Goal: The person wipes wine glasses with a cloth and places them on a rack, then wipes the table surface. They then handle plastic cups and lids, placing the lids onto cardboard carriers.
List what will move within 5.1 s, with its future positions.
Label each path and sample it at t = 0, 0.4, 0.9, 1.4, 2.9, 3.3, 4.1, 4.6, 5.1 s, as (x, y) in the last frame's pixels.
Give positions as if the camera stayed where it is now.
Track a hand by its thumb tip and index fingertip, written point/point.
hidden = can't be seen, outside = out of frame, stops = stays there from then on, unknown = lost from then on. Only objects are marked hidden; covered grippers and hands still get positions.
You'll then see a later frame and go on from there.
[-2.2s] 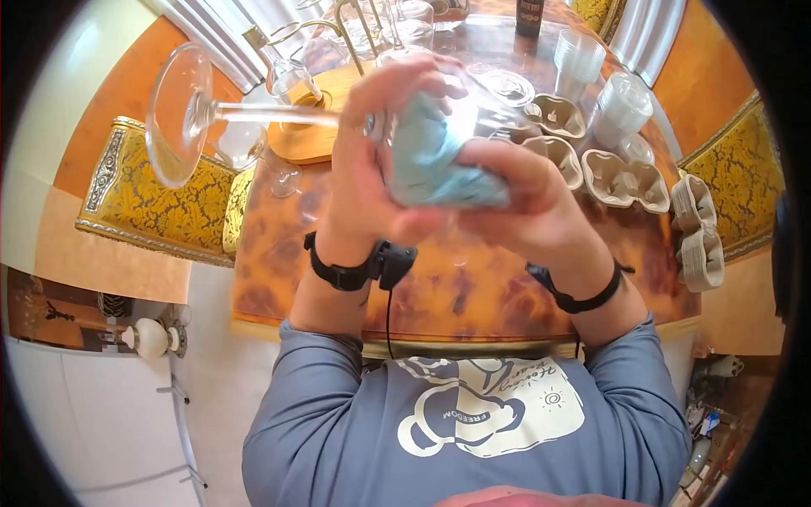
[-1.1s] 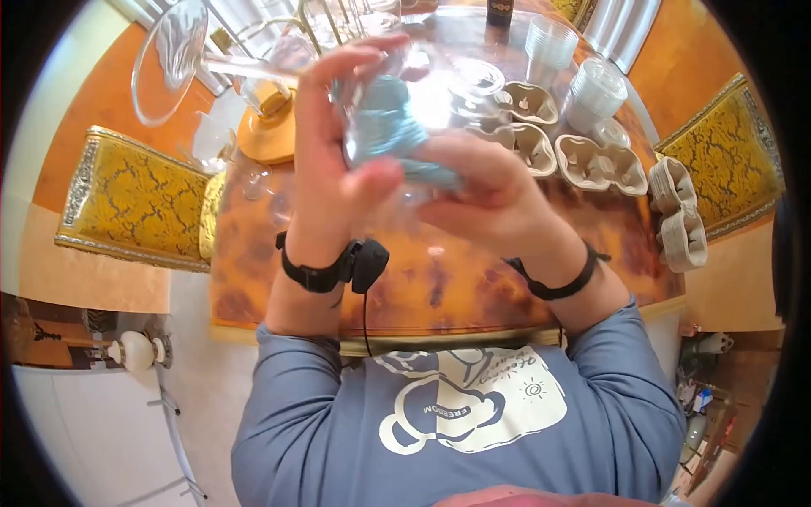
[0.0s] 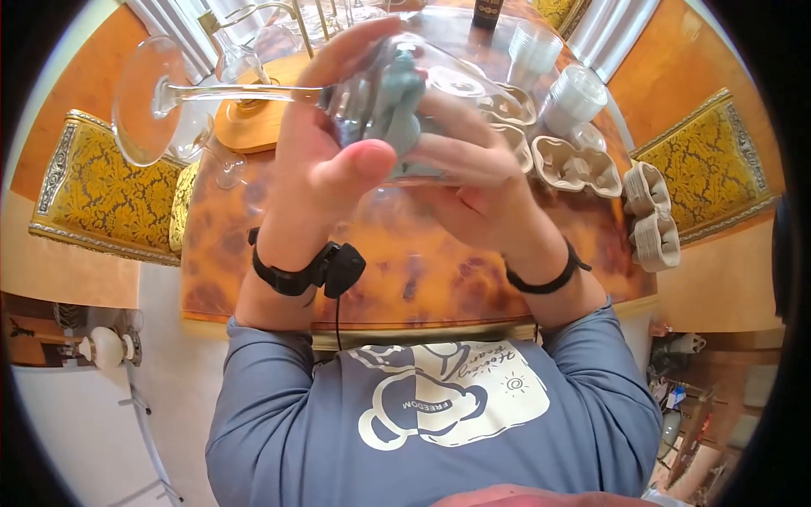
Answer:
clear wine glass: (355, 101) (378, 97) (403, 117) (408, 79) (404, 111) (398, 106) (402, 128) (410, 112) (412, 104)
light blue cloth: (395, 108) (404, 127) (397, 135) (393, 98) (421, 122) (419, 120) (419, 135) (445, 136) (437, 136)
left hand: (384, 144)/(392, 29) (390, 157)/(417, 39) (465, 153)/(387, 28) (374, 132)/(403, 34) (350, 119)/(367, 49) (358, 129)/(355, 46) (432, 189)/(421, 54) (450, 211)/(415, 20) (431, 231)/(408, 13)
right hand: (419, 189)/(385, 154) (434, 186)/(406, 159) (444, 201)/(431, 174) (433, 155)/(411, 131) (448, 162)/(432, 140) (429, 148)/(416, 125) (455, 193)/(444, 154) (477, 179)/(453, 120) (463, 191)/(444, 154)

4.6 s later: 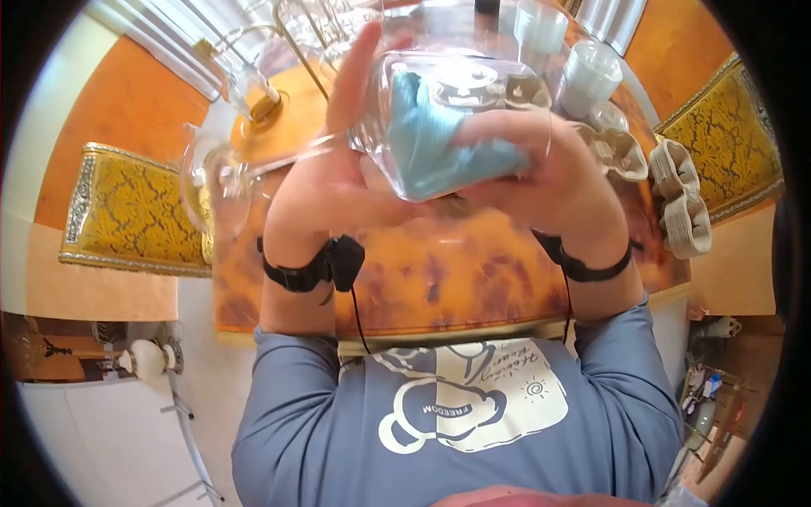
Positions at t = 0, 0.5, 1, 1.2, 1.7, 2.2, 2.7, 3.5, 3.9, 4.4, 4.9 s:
clear wine glass: (387, 129) (380, 125) (373, 131) (375, 102) (371, 119) (378, 128) (367, 148) (347, 98) (488, 168) (547, 221) (571, 212)
light blue cloth: (433, 146) (425, 147) (415, 142) (409, 122) (408, 149) (425, 153) (423, 154) (488, 97) (449, 131) (568, 126) (595, 124)
left hand: (443, 227)/(378, 27) (414, 259)/(367, 22) (436, 225)/(390, 39) (332, 177)/(415, 57) (380, 229)/(389, 55) (429, 262)/(357, 21) (427, 231)/(368, 36) (399, 140)/(340, 46) (475, 230)/(482, 173) (494, 285)/(533, 171) (494, 264)/(553, 183)
right hand: (475, 187)/(438, 129) (462, 201)/(431, 167) (462, 188)/(423, 161) (460, 164)/(429, 152) (459, 196)/(426, 179) (465, 226)/(432, 194) (480, 195)/(441, 161) (500, 99)/(489, 76) (467, 148)/(462, 86) (615, 121)/(562, 75) (627, 114)/(593, 76)

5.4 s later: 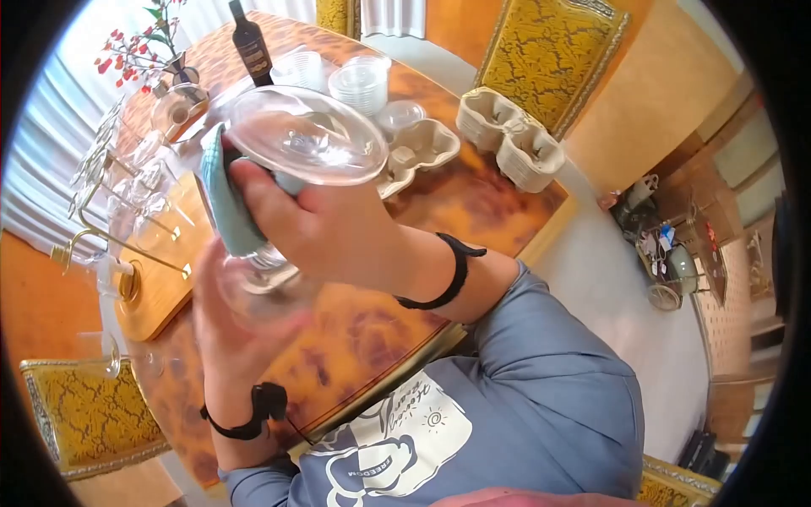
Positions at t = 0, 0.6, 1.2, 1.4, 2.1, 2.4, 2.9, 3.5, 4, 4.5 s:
clear wine glass: (269, 260) (215, 260) (209, 246) (196, 227) (188, 245) (176, 222) (180, 227) (212, 241) (197, 246) (219, 274)
light blue cloth: (231, 190) (222, 209) (260, 109) (325, 76) (265, 88) (289, 67) (287, 91) (309, 81) (292, 101) (263, 95)
left hand: (314, 328)/(235, 243) (243, 294)/(161, 244) (231, 297)/(177, 239) (156, 304)/(109, 247) (140, 298)/(136, 257) (107, 301)/(166, 236) (146, 333)/(108, 244) (135, 293)/(162, 240) (170, 287)/(154, 244) (171, 304)/(206, 239)
right hand: (247, 175)/(237, 154) (211, 207)/(211, 173) (259, 125)/(257, 119) (301, 103)/(291, 91) (248, 124)/(258, 105) (267, 105)/(284, 96) (254, 116)/(288, 112) (290, 97)/(310, 87) (263, 109)/(276, 81) (263, 122)/(263, 96)

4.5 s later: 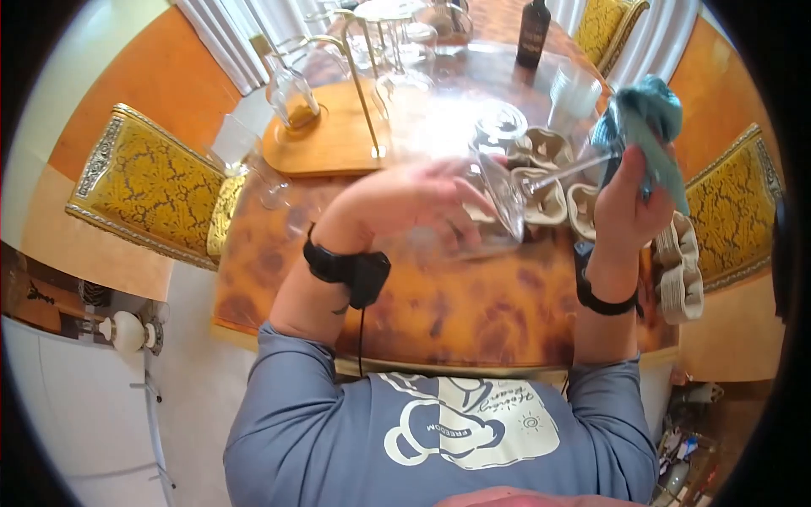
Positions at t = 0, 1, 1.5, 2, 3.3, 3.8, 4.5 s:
clear wine glass: (507, 193) (526, 231) (413, 183) (289, 181) (283, 87) (312, 57) (335, 61)
light blue cloth: (646, 124) (616, 175) (498, 207) (453, 247) (421, 267) (426, 256) (420, 255)
left hand: (447, 174)/(491, 153) (494, 284)/(524, 183) (419, 236)/(405, 149) (319, 209)/(273, 177) (314, 98)/(273, 97) (339, 69)/(299, 59) (366, 77)/(326, 56)
right hand: (636, 140)/(642, 123) (653, 144)/(625, 128) (526, 210)/(507, 197) (477, 250)/(460, 240) (450, 279)/(429, 267) (453, 273)/(446, 264) (447, 273)/(439, 261)

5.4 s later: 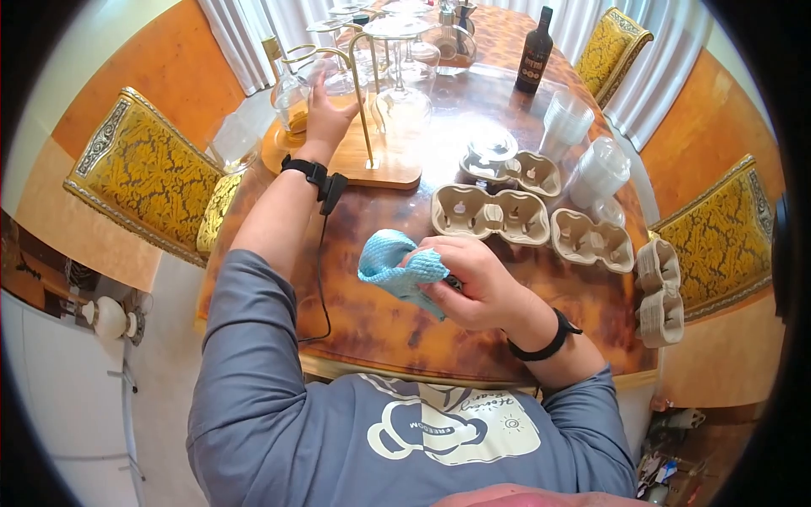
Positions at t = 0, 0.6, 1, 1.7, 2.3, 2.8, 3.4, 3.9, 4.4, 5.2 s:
clear wine glass: (237, 146) (237, 146) (245, 158) (448, 174) (409, 185) (445, 123) (388, 151) (426, 136) (436, 174) (422, 154)
light blue cloth: (399, 266) (406, 283) (429, 276) (534, 164) (479, 169) (510, 125) (447, 178) (449, 166) (453, 196) (432, 171)
left hand: (363, 99)/(326, 73) (241, 169)/(191, 161) (249, 145)/(228, 143) (472, 221)/(439, 98) (447, 232)/(426, 107) (423, 166)/(386, 88) (443, 235)/(432, 81) (446, 193)/(401, 79) (426, 246)/(421, 85) (418, 196)/(412, 95)
right hand: (426, 286)/(418, 277) (431, 305)/(412, 280) (454, 278)/(439, 263) (559, 198)/(557, 189) (495, 248)/(496, 221) (526, 188)/(524, 173) (443, 231)/(429, 194) (450, 220)/(442, 199) (471, 246)/(436, 199) (450, 228)/(447, 212)

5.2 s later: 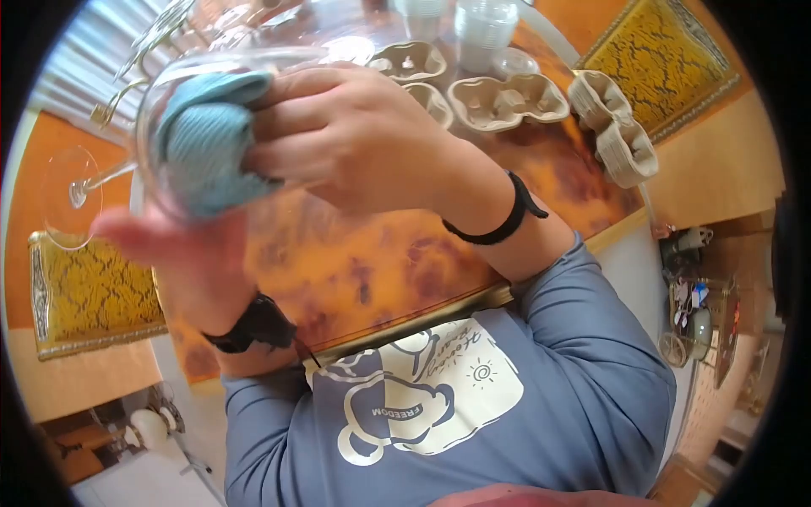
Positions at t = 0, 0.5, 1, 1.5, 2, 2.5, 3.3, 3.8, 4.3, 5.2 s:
clear wine glass: (171, 146) (173, 147) (163, 164) (165, 150) (169, 226) (156, 180) (142, 166) (177, 141) (139, 200) (161, 163)
light blue cloth: (209, 146) (245, 127) (233, 150) (233, 156) (223, 221) (212, 184) (219, 163) (203, 147) (210, 173) (218, 163)
left hand: (141, 218)/(167, 83) (157, 156)/(173, 90) (143, 261)/(184, 86) (158, 204)/(146, 104) (140, 290)/(171, 93) (155, 251)/(154, 91) (196, 283)/(143, 79) (121, 152)/(192, 72) (120, 299)/(189, 66) (262, 249)/(166, 68)
right hand: (274, 187)/(252, 175) (273, 191)/(262, 176) (276, 224)/(242, 211) (263, 223)/(235, 200) (292, 283)/(279, 273) (280, 247)/(242, 243) (310, 169)/(204, 151) (262, 193)/(183, 121) (263, 208)/(215, 178) (305, 201)/(235, 159)

